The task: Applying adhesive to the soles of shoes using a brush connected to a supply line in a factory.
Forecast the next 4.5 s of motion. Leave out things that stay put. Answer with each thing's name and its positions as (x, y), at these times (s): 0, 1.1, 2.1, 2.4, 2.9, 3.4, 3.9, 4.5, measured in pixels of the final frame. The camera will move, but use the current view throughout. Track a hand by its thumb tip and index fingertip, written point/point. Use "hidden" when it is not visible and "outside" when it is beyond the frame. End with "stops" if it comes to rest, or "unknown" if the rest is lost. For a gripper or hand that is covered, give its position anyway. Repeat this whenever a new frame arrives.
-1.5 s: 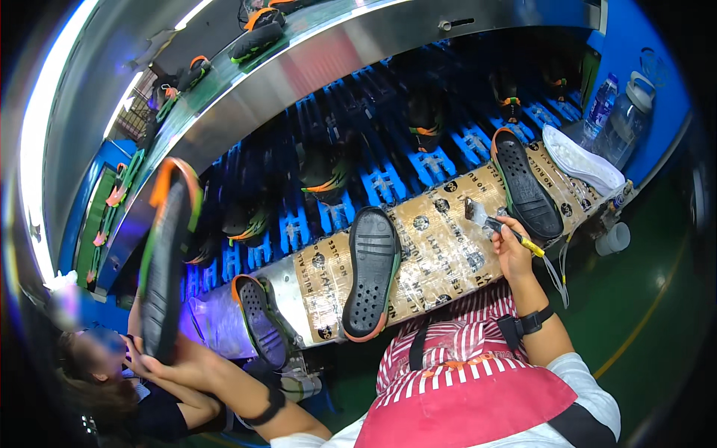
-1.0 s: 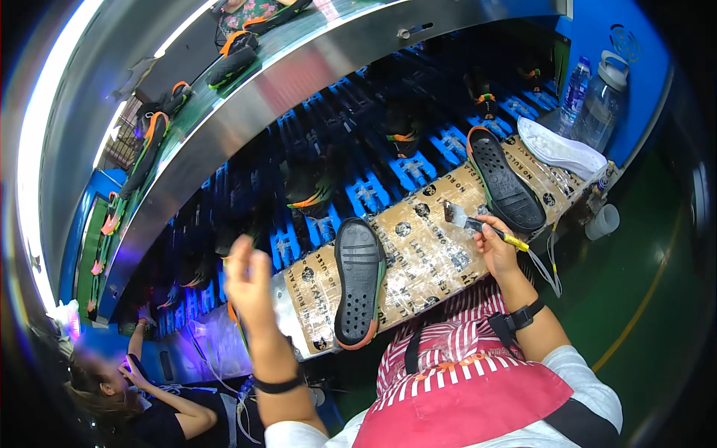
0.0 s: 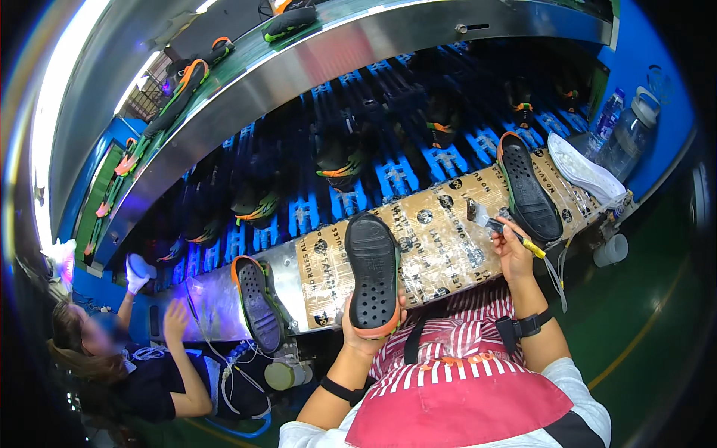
glue brush with yellow-taped handle: (501, 228) (415, 298) (395, 326) (397, 324) (416, 320) (419, 333) (424, 316) (435, 328)
black sole with orange and green trim: (373, 274) hidden (363, 242) (352, 241) (334, 235) (351, 222) (397, 223) (432, 257)
right hand: (507, 226)/(499, 217) (403, 300)/(403, 285) (393, 323)/(386, 307) (392, 327)/(389, 312) (403, 336)/(391, 317) (409, 344)/(398, 328) (411, 328)/(402, 310) (424, 343)/(411, 327)

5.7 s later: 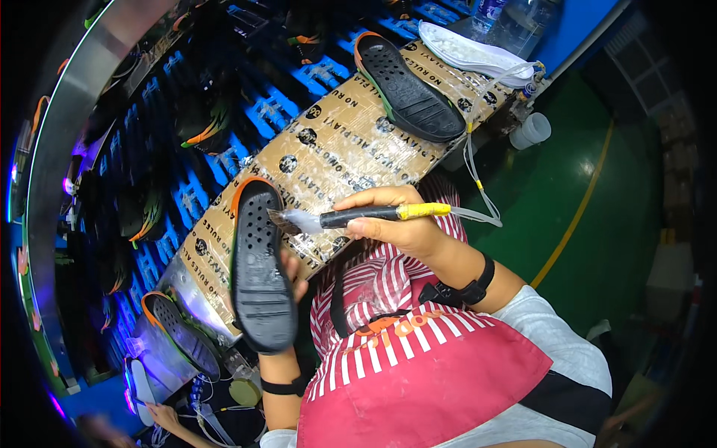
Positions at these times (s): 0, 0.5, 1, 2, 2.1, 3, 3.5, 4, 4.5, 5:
glue brush with yellow-taped handle: (358, 215) (309, 213) (290, 226) (273, 250) (271, 281) (297, 298) (314, 322) (316, 311) (336, 320) (343, 324)
black sole with orange and green trim: (261, 265) (282, 254) (284, 251) (271, 227) (271, 228) (210, 232) (193, 241) (176, 226) (252, 201) (305, 243)
left hand: (225, 284)/(260, 249) (255, 282)/(302, 245) (265, 269)/(302, 232) (265, 253)/(296, 217) (264, 253)/(294, 218) (229, 251)/(250, 217) (213, 260)/(221, 221) (161, 293)/(203, 215) (185, 245)/(224, 207) (250, 220)/(276, 227)
right hand: (352, 230)/(338, 210) (287, 220)/(287, 201) (271, 236)/(268, 213) (268, 256)/(266, 234) (268, 283)/(259, 263) (291, 321)/(279, 298) (312, 336)/(285, 322) (311, 323)/(290, 309) (332, 324)/(310, 325) (341, 318)/(315, 321)

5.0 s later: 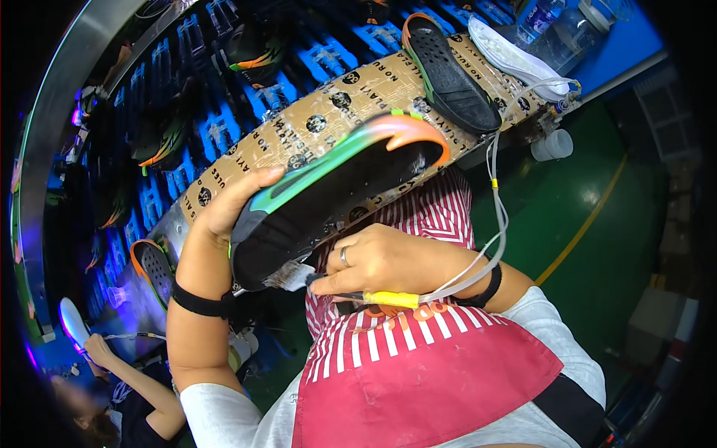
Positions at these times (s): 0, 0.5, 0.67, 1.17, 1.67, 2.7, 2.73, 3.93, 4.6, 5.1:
glue brush with yellow-taped handle: (350, 295) (344, 280) (353, 289) (400, 147) (392, 161) (386, 127) (396, 125) (387, 151) (397, 138) (396, 139)
black sole with orange and green trim: (325, 202) (315, 215) (310, 208) (309, 213) (263, 210) (38, 310) hidden hidden hidden hidden
left hand: (272, 167)/(296, 181) (275, 172)/(293, 189) (269, 180)/(293, 195) (260, 215)/(297, 204) (217, 222)/(250, 194) unknown
right hand: (348, 288)/(321, 286) (351, 283)/(324, 276) (350, 286)/(328, 280) (379, 155)/(377, 144) (376, 175)/(371, 148) (382, 127)/(377, 117) (386, 127)/(381, 117) (382, 152)/(380, 140) (397, 133)/(388, 124) (395, 136)/(387, 126)

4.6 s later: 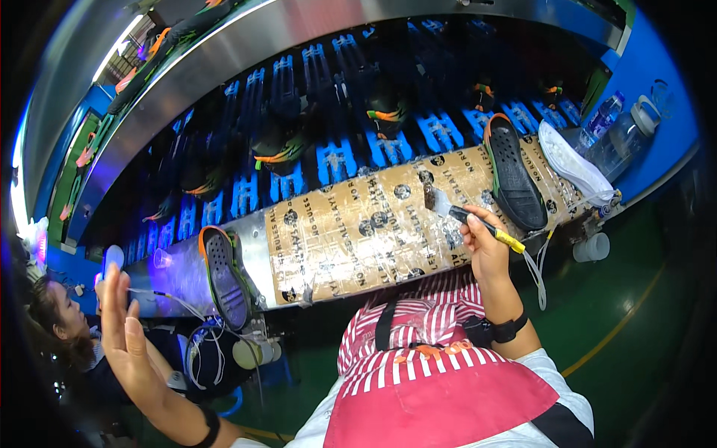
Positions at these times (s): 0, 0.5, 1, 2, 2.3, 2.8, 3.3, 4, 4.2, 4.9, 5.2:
black sole with orange and green trim: (226, 278) (226, 278) (226, 278) (211, 256) (202, 259) (73, 175) (118, 119) (122, 112) stops
left hand: (127, 312)/(112, 272) (54, 348)/(44, 304) (234, 304)/(224, 314) (208, 272)/(190, 282) (178, 276)/(171, 284) (52, 219)/(59, 217) (98, 139)/(71, 158) (103, 121)/(79, 136) (106, 100)/(90, 101) unknown
right hand: (471, 216)/(467, 208) (469, 218)/(466, 209) (472, 204)/(470, 198) (476, 210)/(474, 201) (477, 211)/(475, 203) (474, 211)/(472, 202) (475, 212)/(473, 205) (477, 217)/(478, 211) (477, 221)/(478, 214) (460, 207)/(458, 198) (458, 208)/(457, 198)

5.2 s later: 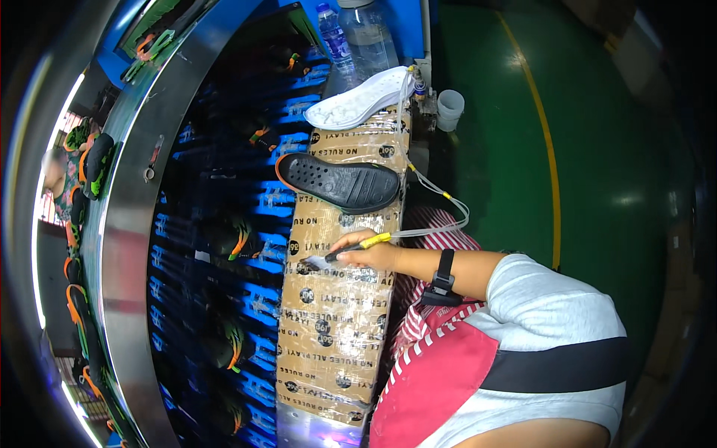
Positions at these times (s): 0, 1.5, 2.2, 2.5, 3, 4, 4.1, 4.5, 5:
glue brush with yellow-taped handle: (345, 250) (351, 247) (348, 346) (372, 383) (381, 387) (398, 391) (395, 384) (390, 380) (403, 384)
black sole with orange and green trim: hidden (343, 349) (340, 353) (326, 350) (317, 362) (296, 392) (291, 393) (279, 395) (287, 369)
left hand: outside (348, 372)/(358, 342) (348, 366)/(357, 335) (350, 371)/(355, 340) (346, 385)/(353, 355) (318, 404)/(311, 369) (314, 409)/(307, 370) (306, 418)/(306, 370) (309, 410)/(304, 372)
right hand: (340, 259)/(331, 253) (346, 251)/(337, 246) (344, 355)/(329, 350) (367, 381)/(357, 379) (373, 391)/(357, 390) (397, 398)/(381, 402) (393, 394)/(377, 396) (398, 392)/(379, 393) (408, 394)/(387, 396)

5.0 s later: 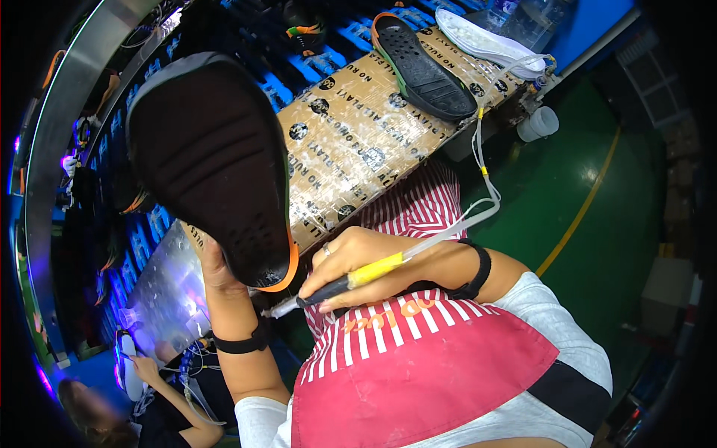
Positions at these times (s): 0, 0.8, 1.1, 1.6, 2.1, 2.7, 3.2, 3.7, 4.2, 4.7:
glue brush with yellow-taped handle: (332, 289) (335, 275) (340, 275) (334, 260) (369, 194) (332, 195) (283, 187) (275, 210) (271, 235) (284, 249)
black sole with orange and green trim: (222, 174) (302, 185) (306, 193) (294, 185) (235, 224) (281, 235) hidden hidden hidden hidden
left hand: (201, 236)/(233, 196) (249, 206)/(276, 203) (257, 209)/(280, 207) (249, 204)/(274, 201) (206, 247)/(224, 209) (248, 264)/(296, 224) unknown
right hand: (326, 305)/(303, 288) (329, 292)/(308, 281) (332, 292)/(312, 277) (330, 283)/(312, 266) (360, 214)/(345, 190) (310, 201)/(306, 187) (270, 191)/(276, 175) (266, 218)/(267, 202) (266, 242)/(261, 222) (274, 269)/(269, 245)

